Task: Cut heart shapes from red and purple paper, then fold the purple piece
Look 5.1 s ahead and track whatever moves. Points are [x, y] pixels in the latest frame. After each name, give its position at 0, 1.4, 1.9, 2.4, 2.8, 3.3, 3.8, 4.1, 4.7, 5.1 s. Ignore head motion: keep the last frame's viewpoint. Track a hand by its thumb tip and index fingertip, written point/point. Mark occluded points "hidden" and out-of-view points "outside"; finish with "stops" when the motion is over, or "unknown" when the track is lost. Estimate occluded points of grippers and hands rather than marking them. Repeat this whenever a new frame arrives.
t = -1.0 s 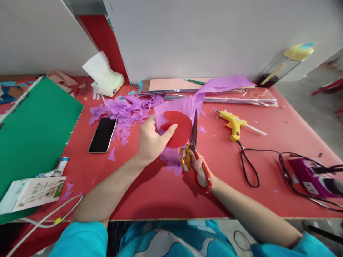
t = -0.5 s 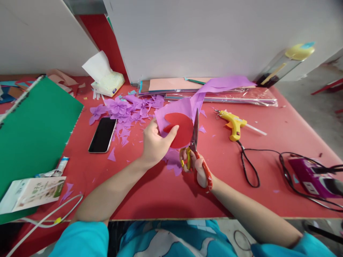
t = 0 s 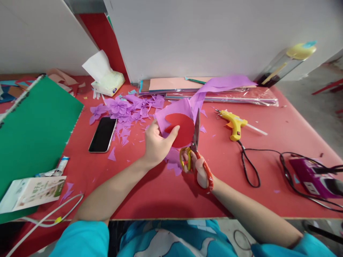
scissors with red and yellow handles: [195, 148] [192, 148] [192, 148] [191, 149] [191, 149] [190, 150] [189, 151] [189, 151] stops
red paper heart stacked on purple paper: [177, 128] [169, 121] [174, 129] [173, 130] [171, 130] [170, 131] [168, 132] [166, 132] [161, 132] [160, 131]
left hand: [177, 126]/[168, 127] [170, 119]/[163, 113] [173, 128]/[167, 122] [173, 131]/[165, 124] [171, 130]/[166, 122] [170, 131]/[166, 121] [167, 130]/[157, 127] [166, 132]/[152, 130] [164, 130]/[163, 123] [162, 129]/[160, 122]
right hand: [200, 158]/[187, 162] [192, 158]/[180, 156] [196, 158]/[181, 158] [196, 159]/[181, 159] [195, 158]/[182, 162] [196, 159]/[188, 167] [193, 159]/[191, 170] [192, 159]/[190, 169] [182, 158]/[191, 169] [186, 157]/[187, 167]

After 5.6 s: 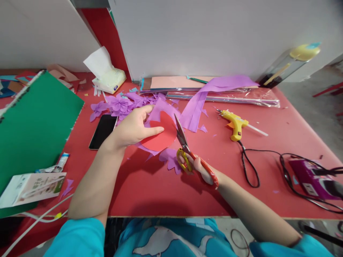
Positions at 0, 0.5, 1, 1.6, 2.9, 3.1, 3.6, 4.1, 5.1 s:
red paper heart stacked on purple paper: [162, 130] [167, 135] [168, 135] [168, 135] [167, 134] [167, 134] [166, 134] [164, 133] [160, 128]
left hand: [165, 128]/[162, 121] [169, 133]/[169, 111] [169, 133]/[166, 104] [170, 133]/[166, 104] [169, 132]/[166, 104] [169, 132]/[167, 104] [168, 132]/[165, 104] [166, 132]/[166, 105] [161, 127]/[158, 100]
right hand: [196, 157]/[186, 166] [196, 156]/[186, 166] [197, 157]/[189, 166] [197, 156]/[190, 166] [196, 156]/[191, 166] [194, 156]/[191, 165] [193, 156]/[192, 168] [188, 155]/[193, 168] [195, 153]/[189, 164]

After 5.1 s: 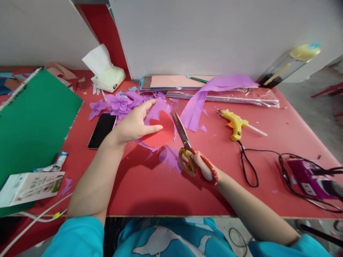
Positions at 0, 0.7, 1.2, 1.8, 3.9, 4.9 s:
scissors with red and yellow handles: [189, 147] [210, 141] [208, 142] [195, 145] hidden [192, 152]
red paper heart stacked on purple paper: [160, 128] [179, 150] [177, 151] [159, 128] [166, 140] [167, 141]
left hand: [161, 127]/[158, 99] [182, 150]/[189, 128] [185, 146]/[177, 148] [165, 120]/[161, 119] [174, 131]/[162, 134] [175, 132]/[163, 135]
right hand: [195, 152]/[189, 163] [187, 148]/[197, 150] [187, 149]/[195, 152] [189, 151]/[192, 159] unknown

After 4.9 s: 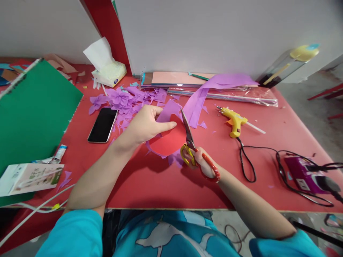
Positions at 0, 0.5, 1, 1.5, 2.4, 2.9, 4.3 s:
red paper heart stacked on purple paper: [168, 134] [167, 134] [163, 135] [162, 135] [164, 140] [168, 141] [168, 141]
left hand: [176, 125]/[164, 128] [175, 126]/[166, 128] [174, 126]/[164, 129] [173, 127]/[167, 128] [176, 131]/[173, 131] [179, 131]/[171, 133] [177, 132]/[169, 133]
right hand: [195, 153]/[192, 161] [192, 153]/[194, 162] [184, 151]/[193, 162] [191, 152]/[198, 160] [192, 156]/[196, 163] [199, 152]/[194, 161] [200, 153]/[195, 162]

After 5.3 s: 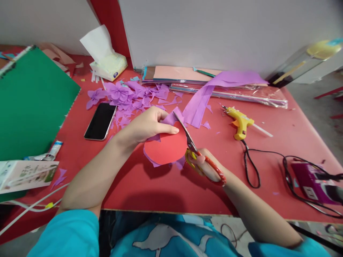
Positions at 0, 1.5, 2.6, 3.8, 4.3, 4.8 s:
scissors with red and yellow handles: [194, 149] [193, 144] [197, 131] [196, 124] [221, 108] [206, 116]
red paper heart stacked on purple paper: [167, 143] [164, 145] [168, 145] [173, 123] [182, 117] [176, 137]
left hand: [178, 132]/[172, 133] [176, 135]/[167, 135] [179, 135]/[170, 136] [177, 110]/[169, 116] [178, 109]/[172, 111] [181, 128]/[181, 127]
right hand: [189, 154]/[198, 166] [202, 155]/[200, 160] [190, 136]/[193, 148] [181, 138]/[180, 139] [190, 119]/[199, 118] [184, 131]/[191, 128]

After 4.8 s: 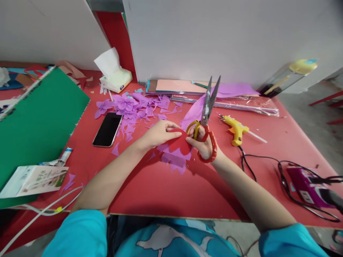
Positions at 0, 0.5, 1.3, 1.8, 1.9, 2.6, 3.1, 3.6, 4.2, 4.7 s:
scissors with red and yellow handles: [204, 125] [203, 129] [199, 141] [197, 145] [197, 145] [198, 145] stops
red paper heart stacked on purple paper: [177, 143] [176, 139] [171, 128] [173, 124] [173, 124] [174, 124] stops
left hand: [182, 135]/[182, 134] [177, 130]/[178, 129] [171, 117]/[171, 115] [168, 113]/[171, 111] stops
right hand: [184, 138]/[191, 135] [210, 124]/[192, 142] [210, 151]/[188, 151] [208, 156]/[187, 156] [208, 155]/[188, 156] [209, 154]/[191, 160] [209, 153]/[200, 164] [209, 153]/[200, 162] [208, 153]/[201, 162] [212, 152]/[198, 161]

